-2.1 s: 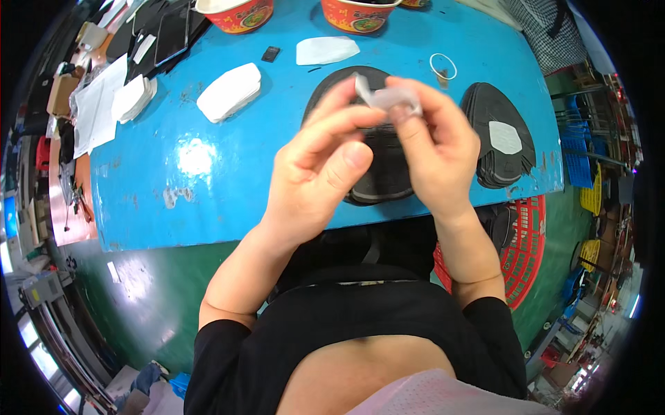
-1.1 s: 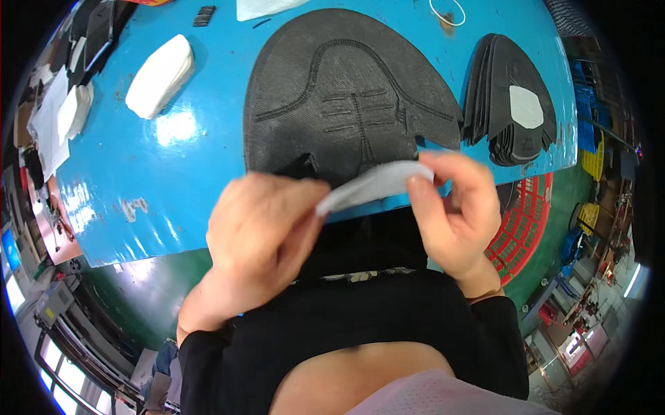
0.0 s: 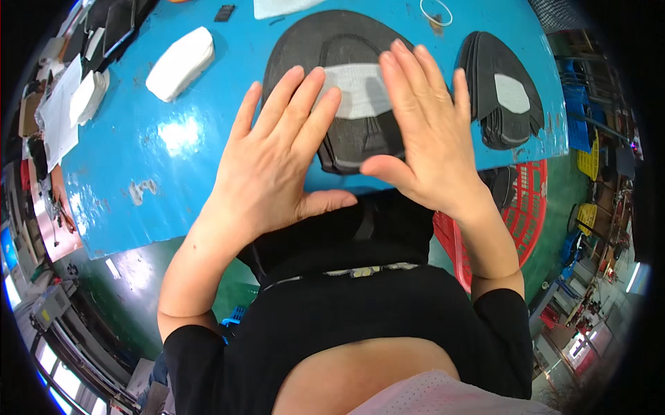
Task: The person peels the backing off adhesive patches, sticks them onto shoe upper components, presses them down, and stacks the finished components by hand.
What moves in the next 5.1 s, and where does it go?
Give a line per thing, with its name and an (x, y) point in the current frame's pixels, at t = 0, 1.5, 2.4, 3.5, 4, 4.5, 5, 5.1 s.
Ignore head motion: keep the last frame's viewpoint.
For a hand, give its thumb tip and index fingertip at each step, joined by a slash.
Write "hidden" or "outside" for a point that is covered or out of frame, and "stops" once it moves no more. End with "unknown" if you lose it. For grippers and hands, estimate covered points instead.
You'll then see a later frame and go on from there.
white adhesive patch: (356, 90) (345, 97) (521, 93) (511, 92) stops
black shoe upper: (348, 60) (345, 65) (517, 84) (507, 74) stops
white adhesive patch: (283, 6) (283, 6) (283, 6) outside (361, 98) (390, 104) (395, 85) (403, 68)
left hand: (339, 201)/(326, 97) (287, 182)/(284, 138) (246, 113)/(229, 69) outside (346, 78)/(353, 84) (379, 91)/(373, 90) (376, 95)/(365, 45) (389, 118)/(403, 72)
right hand: (353, 166)/(379, 72) (386, 86)/(411, 43) (549, 89)/(544, 77) (470, 84)/(476, 60) (388, 66)/(386, 42) (415, 63)/(422, 45) (438, 70)/(463, 59) (442, 67)/(473, 56)

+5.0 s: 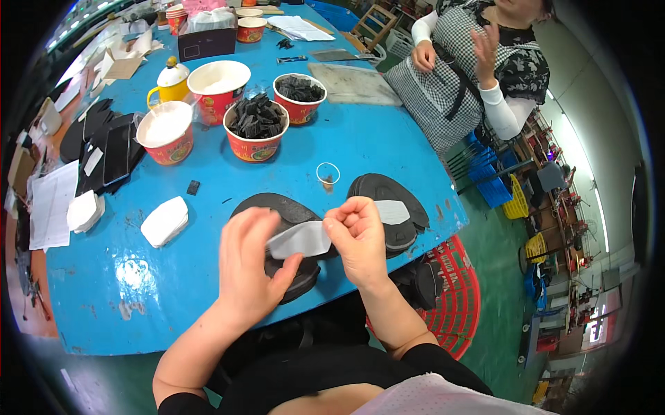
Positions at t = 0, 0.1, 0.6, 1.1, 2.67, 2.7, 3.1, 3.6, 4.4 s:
white adhesive patch: (299, 240) (303, 228) (293, 220) (286, 220) (287, 220) (288, 220) (288, 225) (289, 227) (289, 240)
left hand: (289, 248)/(278, 222) (298, 260)/(297, 234) (303, 255)/(300, 230) (296, 254)/(292, 233) (291, 246)/(289, 226) (290, 245)/(289, 225) (285, 244)/(289, 228) (285, 246)/(287, 234) (281, 237)/(286, 235)
right hand: (325, 222)/(340, 208) (326, 220)/(345, 205) (309, 234)/(330, 216) (299, 234)/(317, 215) (300, 229)/(314, 211) (301, 229)/(314, 212) (298, 238)/(313, 227) (297, 244)/(310, 230) (301, 241)/(311, 223)

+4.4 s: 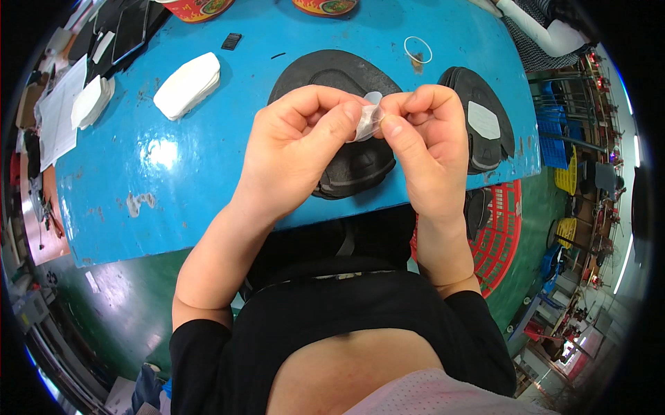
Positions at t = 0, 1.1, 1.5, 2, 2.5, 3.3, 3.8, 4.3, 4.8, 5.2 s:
white adhesive patch: (368, 117) (301, 114) (327, 118) (351, 110) (329, 113) (380, 153) (358, 130) (372, 167) (368, 186) (423, 199)
black shoe upper: (335, 79) (335, 79) (335, 79) (335, 79) (335, 79) (335, 79) (335, 79) (335, 79) (335, 79) (355, 106)
translucent backing film: (377, 123) hidden hidden hidden (418, 203) (412, 197) (387, 173) (397, 199) (397, 210) (449, 206)
left hand: (359, 111)/(365, 109) (226, 98)/(254, 96) (243, 97)/(290, 100) (338, 113)/(352, 128) (285, 119)/(305, 135) (351, 175)/(311, 94) (327, 135)/(325, 128) (326, 182)/(336, 170) (322, 197)/(331, 183) (335, 158)/(359, 124)
right hand: (388, 123)/(407, 102) (431, 121)/(438, 94) (398, 131)/(404, 120) (411, 141)/(419, 131) (424, 141)/(450, 109) (408, 142)/(410, 127) (378, 125)/(388, 120) (384, 165)/(397, 159) (387, 180)/(397, 171) (438, 179)/(445, 168)

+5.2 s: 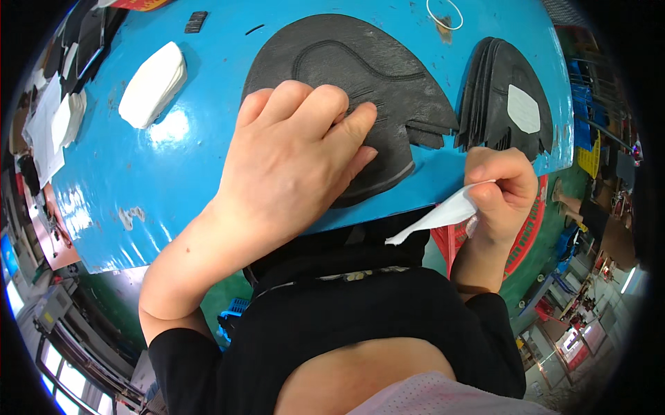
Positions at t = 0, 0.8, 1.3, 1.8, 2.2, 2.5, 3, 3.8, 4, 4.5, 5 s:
white adhesive patch: (442, 215) (347, 116) (342, 114) (343, 107) (348, 105) (346, 95) (365, 89) (543, 110) (506, 80) (526, 119) (526, 119)
black shoe upper: (359, 91) (343, 75) (343, 75) (343, 75) (343, 75) (343, 75) (355, 56) (546, 76) (501, 75) (519, 106) (519, 106)
translucent backing film: (472, 226) (414, 167) (399, 152) (423, 136) hidden hidden hidden hidden hidden hidden hidden
left hand: (336, 154)/(364, 113) (286, 128)/(274, 76) (302, 97)/(307, 54) (285, 104)/(290, 51) (330, 219)/(316, 112) (341, 220)/(344, 133) (364, 171)/(347, 64) (281, 209)/(231, 157) (278, 206)/(235, 161) (412, 223)/(397, 191) unknown
right hand: (463, 190)/(474, 175) (395, 96)/(400, 92) (379, 88)/(392, 87) (426, 84)/(432, 62) (429, 124)/(401, 85) (424, 144)/(391, 110) (412, 85)/(406, 55) (565, 117)/(564, 111) (554, 111)/(554, 112) (511, 102)/(372, 65) (519, 84)/(530, 63)

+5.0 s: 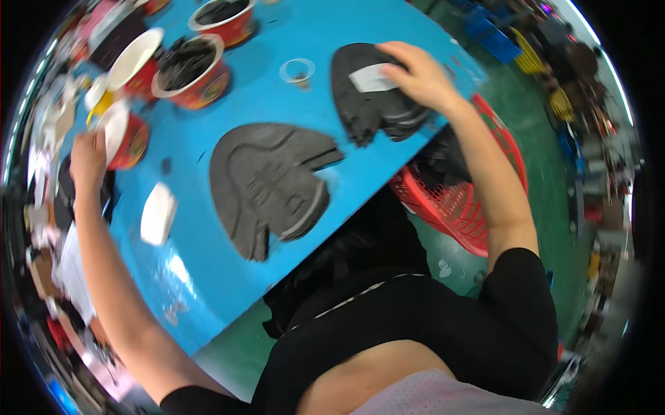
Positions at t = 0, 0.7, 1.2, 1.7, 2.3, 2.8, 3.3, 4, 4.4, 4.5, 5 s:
white adhesive patch: hidden hidden (152, 222) (157, 217) (229, 235) (242, 226) (245, 214) (245, 204) (244, 203) (250, 218) (233, 208)
left hand: (99, 133)/(95, 139) (84, 141)/(81, 131) (204, 233)/(188, 217) (155, 225)/(153, 224) (237, 239)/(213, 229) (271, 234)/(243, 221) (265, 231)/(251, 217) (262, 227)/(256, 216) (258, 224)/(257, 214) (246, 225)/(247, 216) (248, 227)/(246, 217)
right hand: (383, 71)/(381, 48) (389, 95)/(386, 78) (323, 173)/(313, 165) (312, 190)/(301, 184) (258, 212)/(258, 187) (253, 219)/(253, 194) (258, 220)/(258, 195) (264, 217)/(273, 196) (265, 214)/(277, 195) (271, 209)/(282, 184) (253, 228)/(259, 214)

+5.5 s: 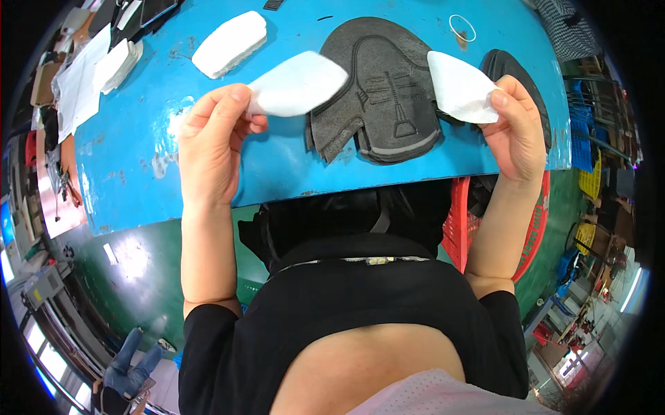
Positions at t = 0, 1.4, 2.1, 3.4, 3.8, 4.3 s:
white adhesive patch: (297, 85) (411, 96) (403, 124) (391, 88) stops
translucent backing film: (461, 89) (444, 175) (450, 172) (430, 133) hidden hidden
left hand: (235, 91)/(248, 90) (308, 90)/(311, 82) (374, 104)/(369, 45) (363, 87)/(350, 83) (384, 160)/(379, 75) (378, 184)/(386, 100)
right hand: (493, 95)/(494, 98) (433, 106)/(418, 99) (433, 126)/(439, 134) (421, 86)/(432, 96) (443, 115)/(419, 79) (451, 113)/(443, 85)

